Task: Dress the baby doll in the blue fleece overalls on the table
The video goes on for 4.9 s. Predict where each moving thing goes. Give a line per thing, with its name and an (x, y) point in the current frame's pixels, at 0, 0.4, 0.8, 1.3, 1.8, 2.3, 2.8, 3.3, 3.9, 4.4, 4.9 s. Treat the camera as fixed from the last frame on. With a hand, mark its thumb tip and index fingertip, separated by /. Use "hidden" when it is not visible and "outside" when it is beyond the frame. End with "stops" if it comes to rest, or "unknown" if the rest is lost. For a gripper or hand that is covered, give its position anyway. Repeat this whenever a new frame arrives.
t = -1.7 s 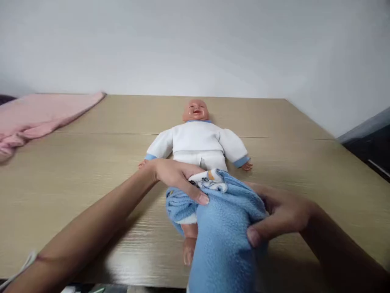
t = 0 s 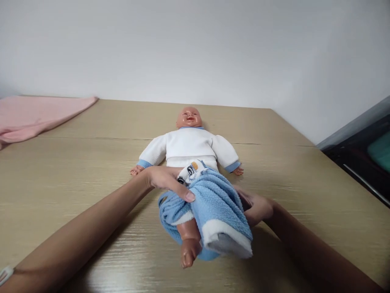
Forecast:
blue fleece overalls: (207, 210) (208, 206) (204, 206) (202, 204) (216, 239) (216, 243) (212, 242) (221, 226) (219, 220) (199, 219) (197, 200)
left hand: (189, 202)/(206, 194) (199, 201)/(211, 188) (178, 207)/(208, 192) (187, 200)/(210, 193) (221, 249)/(217, 240) (211, 232)/(209, 220) (211, 234)/(215, 213) (214, 228)/(212, 212) (212, 228)/(219, 205) (168, 215)/(168, 210) (170, 185)/(171, 184)
right hand: (242, 228)/(205, 200) (231, 202)/(235, 207) (233, 216)/(207, 186) (220, 198)/(211, 188) (232, 235)/(227, 209) (234, 249)/(238, 230) (233, 239)/(232, 226) (234, 224)/(236, 212) (242, 228)/(232, 205) (225, 196)/(225, 193) (217, 176)/(216, 175)

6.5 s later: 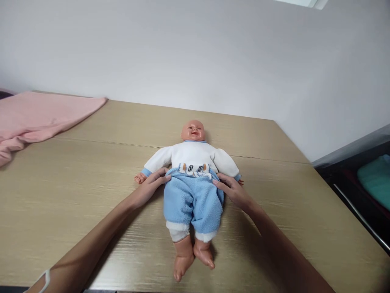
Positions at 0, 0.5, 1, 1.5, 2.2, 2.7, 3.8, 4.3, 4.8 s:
left hand: (172, 174)/(173, 180) (167, 174)/(175, 173) (174, 166)/(174, 169) (172, 162)/(172, 168) (178, 157)/(177, 159) (173, 167)/(174, 169) (170, 171)/(172, 170) (171, 164)/(174, 166) (165, 161)/(172, 161)
right hand: (211, 180)/(212, 184) (216, 177)/(214, 180) (210, 166)/(210, 170) (217, 166)/(212, 165) (207, 161)/(208, 163) (218, 168)/(214, 168) (214, 177)/(211, 172) unknown

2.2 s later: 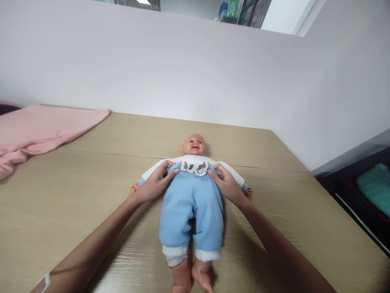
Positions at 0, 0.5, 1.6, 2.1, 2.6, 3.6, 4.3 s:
left hand: (179, 169)/(178, 170) (174, 179)/(175, 180) (172, 183)/(173, 181) (173, 176)/(175, 178) (166, 172)/(173, 172) (168, 170)/(168, 174) (166, 171)/(165, 172)
right hand: (208, 172)/(209, 174) (219, 179)/(214, 179) (215, 188)/(212, 183) unknown

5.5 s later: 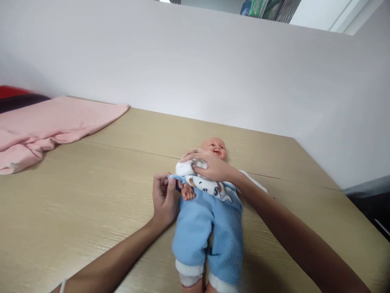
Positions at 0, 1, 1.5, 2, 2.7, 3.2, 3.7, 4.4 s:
blue fleece overalls: (210, 220) (209, 214) (210, 214) (209, 211) (207, 213) (210, 216) (210, 216) (210, 219)
left hand: (174, 177)/(173, 180) (190, 160)/(185, 161) unknown
right hand: (192, 166)/(182, 164) (208, 168)/(211, 165) (212, 167)/(215, 166) (210, 167)/(216, 167) (222, 168)/(224, 172) (257, 201)/(257, 188) (258, 191)/(266, 177) (242, 192)/(236, 186)

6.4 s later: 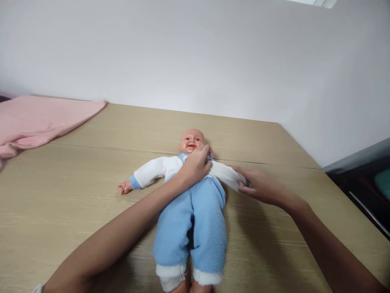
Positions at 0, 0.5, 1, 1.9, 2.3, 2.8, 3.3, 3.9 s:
left hand: (205, 161)/(211, 157) (188, 169)/(189, 166) (168, 177)/(165, 183) (169, 176)/(167, 178) (175, 267)/(163, 224) outside/(166, 262) outside/(151, 264) (233, 204)/(229, 188)
right hand: (237, 185)/(225, 168) (225, 184)/(219, 181) (220, 179)/(220, 184) (215, 177)/(215, 184) (217, 177)/(216, 183) (217, 179)/(215, 185) (219, 177)/(218, 179) (222, 190)/(221, 188)

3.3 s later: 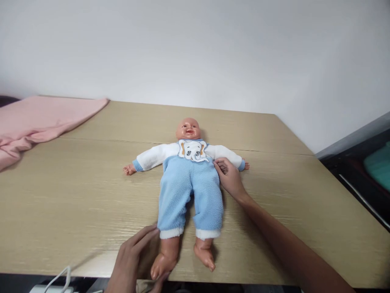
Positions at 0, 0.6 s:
left hand: (160, 266)/(155, 231) (224, 180)/(222, 167)
right hand: (214, 162)/(214, 164) (218, 174)/(217, 172)

